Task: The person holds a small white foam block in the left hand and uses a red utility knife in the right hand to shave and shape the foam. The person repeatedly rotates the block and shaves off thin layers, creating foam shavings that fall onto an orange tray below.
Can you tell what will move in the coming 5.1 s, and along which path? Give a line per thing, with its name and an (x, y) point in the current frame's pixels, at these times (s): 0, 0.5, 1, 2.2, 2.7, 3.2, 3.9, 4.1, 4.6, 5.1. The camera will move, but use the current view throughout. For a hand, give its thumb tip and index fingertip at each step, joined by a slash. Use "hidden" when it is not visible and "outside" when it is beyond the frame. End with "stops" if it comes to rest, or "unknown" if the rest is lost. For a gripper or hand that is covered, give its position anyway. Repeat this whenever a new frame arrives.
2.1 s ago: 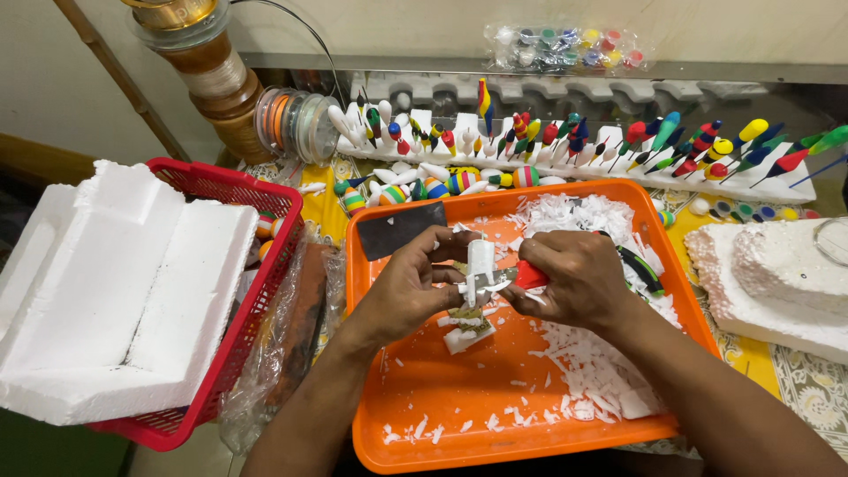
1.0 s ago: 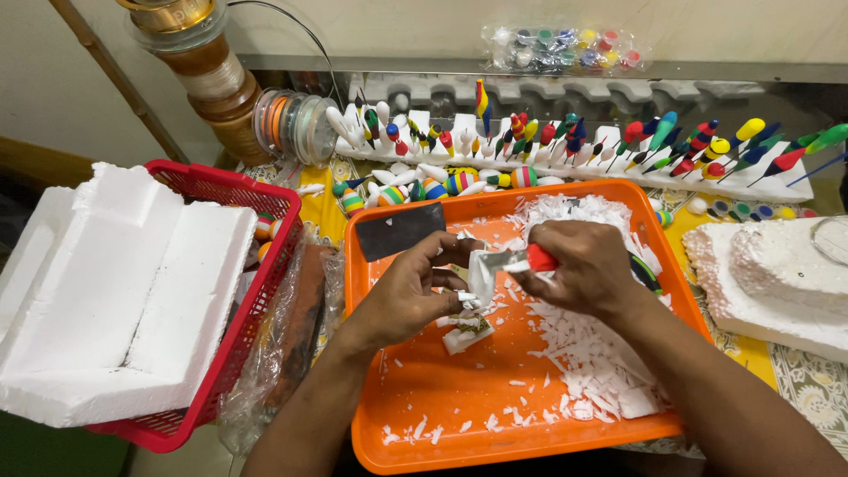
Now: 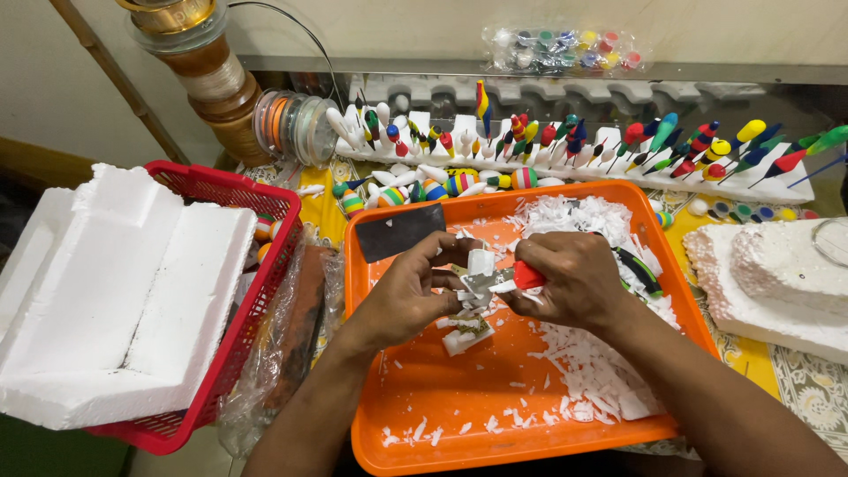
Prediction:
red utility knife: (525, 276) (534, 267) (542, 258) (520, 286) (524, 277) (525, 273) (532, 269) (534, 270) (517, 289) (514, 290)
left hand: (467, 297)/(475, 250) (465, 302)/(475, 252) (467, 292)/(469, 244) (467, 288)/(464, 244) (465, 296)/(464, 251) (472, 305)/(470, 261) (461, 281)/(463, 235) (464, 277)/(465, 219) (464, 277)/(474, 239) (465, 282)/(476, 244)
right hand: (502, 291)/(531, 273) (509, 279)/(538, 264) (517, 272)/(545, 258) (494, 302)/(522, 279) (500, 293)/(526, 273) (502, 292)/(528, 272) (506, 283)/(529, 268) (508, 282)/(532, 266) (492, 307)/(522, 282) (488, 307)/(518, 283)

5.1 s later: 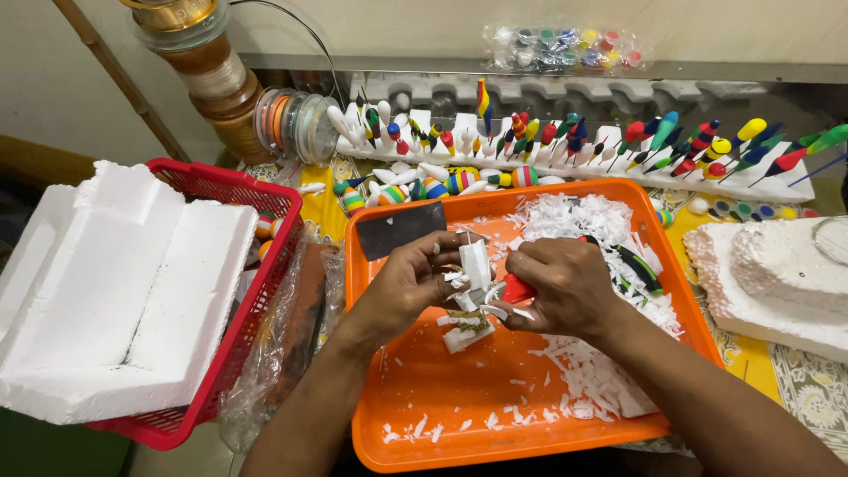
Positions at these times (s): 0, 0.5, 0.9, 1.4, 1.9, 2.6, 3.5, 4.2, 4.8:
red utility knife: (515, 289) (525, 281) (545, 260) (517, 293) (519, 289) (523, 290) (533, 270) (515, 293) (522, 285)
right hand: (489, 306)/(519, 282) (501, 295)/(531, 273) (522, 277)/(546, 255) (487, 311)/(520, 285) (493, 307)/(522, 284) (496, 306)/(525, 283) (509, 289)/(532, 270) (486, 308)/(521, 282) (497, 301)/(529, 278)

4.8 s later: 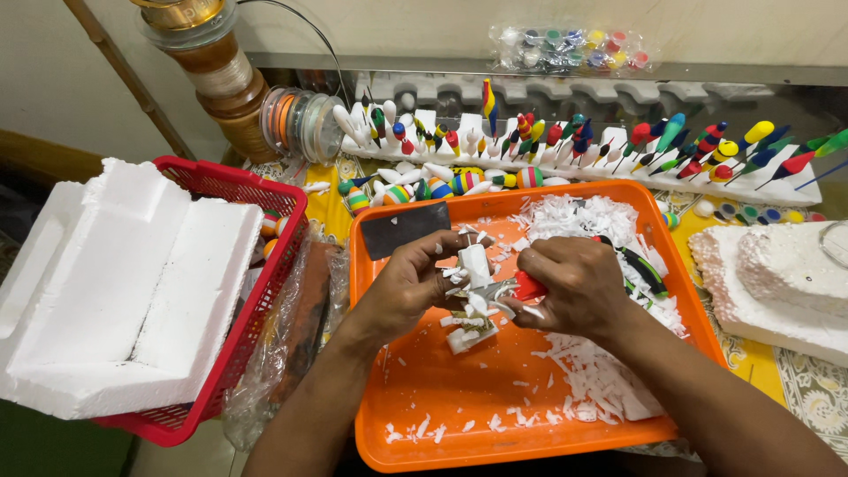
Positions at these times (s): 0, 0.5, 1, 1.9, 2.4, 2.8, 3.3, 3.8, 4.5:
small white foam block on a stick: (476, 270) (478, 274) (480, 279) (477, 273) (473, 267) (469, 247) (477, 250) (484, 265) (466, 250)
red utility knife: (526, 286) (525, 289) (536, 272) (526, 290) (553, 258) (560, 249) (560, 248) (566, 256) (557, 243)
left hand: (466, 275)/(478, 250) (470, 278)/(482, 253) (472, 281)/(489, 254) (470, 276)/(487, 248) (461, 266)/(471, 237) (457, 256)/(446, 228) (463, 260)/(455, 231) (457, 247)/(462, 240) (468, 263)/(464, 232)
right hand: (501, 302)/(533, 279) (498, 304)/(531, 283) (511, 289)/(536, 266) (500, 303)/(532, 283) (527, 267)/(548, 257) (527, 257)/(540, 254) (524, 257)/(529, 268) (528, 264)/(536, 275) (539, 250)/(539, 247)

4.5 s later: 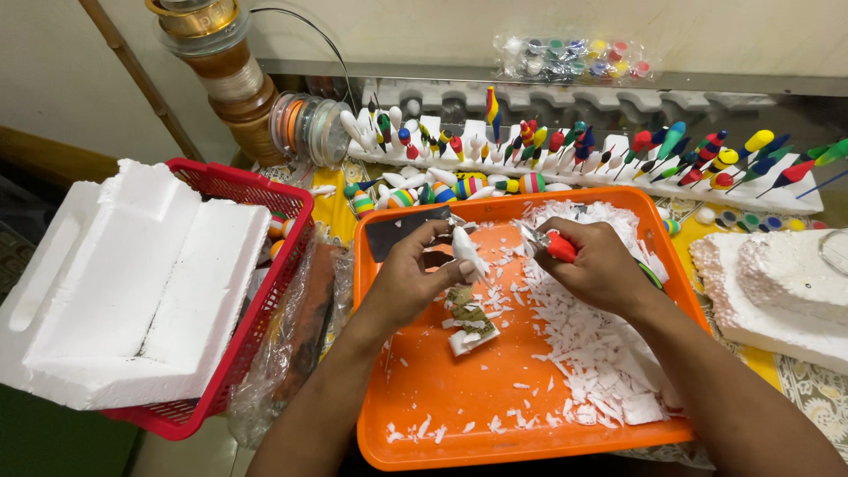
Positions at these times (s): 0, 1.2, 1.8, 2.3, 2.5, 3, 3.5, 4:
red utility knife: (558, 246) (550, 254) (549, 254) (549, 253) (549, 253) (550, 255) (541, 267) (546, 265)
left hand: (469, 264)/(466, 234) (460, 245)/(462, 225) (460, 247)/(462, 223) (463, 249)/(462, 226) (462, 249)/(464, 226) (462, 252)/(455, 230) (468, 262)/(462, 238) (466, 270)/(473, 243)
right hand: (540, 254)/(540, 250) (531, 262)/(530, 254) (531, 263)/(532, 253) (531, 265)/(533, 255) (529, 265)/(533, 255) (529, 263)/(528, 256) (508, 277)/(501, 282) (520, 274)/(521, 257)

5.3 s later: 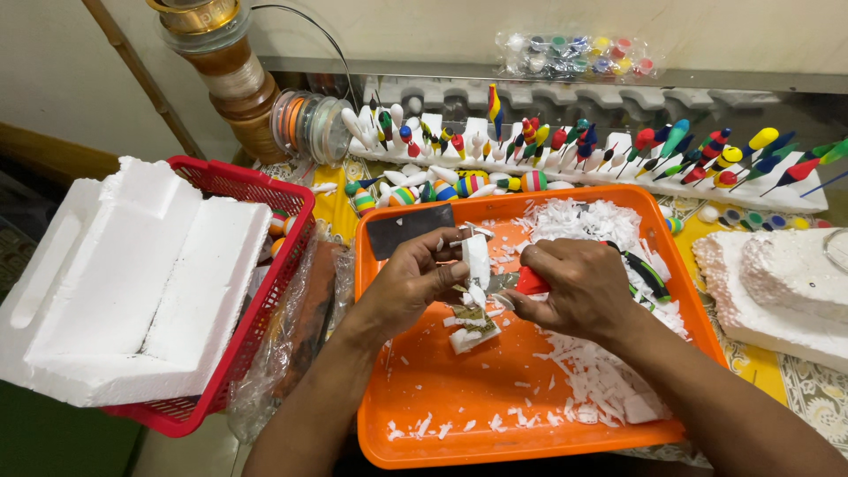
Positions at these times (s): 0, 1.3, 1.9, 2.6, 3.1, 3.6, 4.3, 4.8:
red utility knife: (529, 281) (515, 292) (520, 287) (521, 283) (533, 279) (523, 289) (525, 284) (529, 277)
left hand: (467, 267)/(478, 236) (463, 263)/(477, 232) (463, 268)/(479, 237) (467, 276)/(485, 247) (466, 268)/(477, 239) (470, 267)/(478, 244) (475, 270)/(483, 250) (476, 277)/(488, 255)
right hand: (506, 295)/(532, 274) (494, 305)/(514, 288) (499, 299)/(520, 285) (499, 294)/(523, 273) (512, 296)/(533, 275) (501, 304)/(530, 282) (501, 300)/(531, 279) (506, 292)/(536, 272)

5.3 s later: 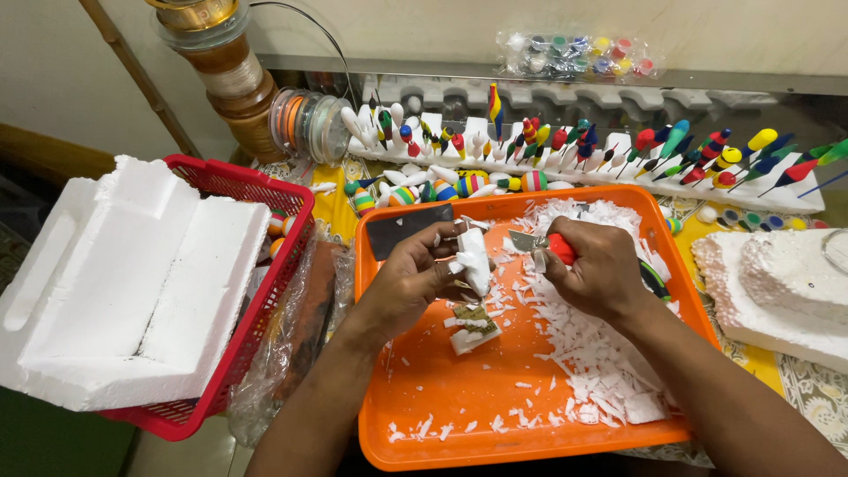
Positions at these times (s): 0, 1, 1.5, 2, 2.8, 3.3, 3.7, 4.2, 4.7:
small white foam block on a stick: (474, 260) (476, 259) (481, 266) (483, 270) (487, 276) (483, 266) (477, 261) stops
red utility knife: (558, 246) (521, 292) (523, 287) (533, 277) (540, 267) (532, 284) (526, 292) (546, 258) (525, 286)
left hand: (462, 265)/(474, 237) (463, 266)/(474, 238) (470, 271)/(481, 242) (470, 275)/(484, 248) (474, 280)/(490, 256) (468, 274)/(488, 244) (468, 269)/(475, 235) (465, 265)/(475, 238) (463, 260)/(468, 244)
right hand: (538, 252)/(555, 253) (498, 309)/(525, 287) (498, 302)/(527, 284) (510, 291)/(535, 270) (516, 279)/(544, 263) (509, 299)/(533, 278) (506, 310)/(527, 286) (524, 268)/(542, 261) (503, 304)/(527, 279)

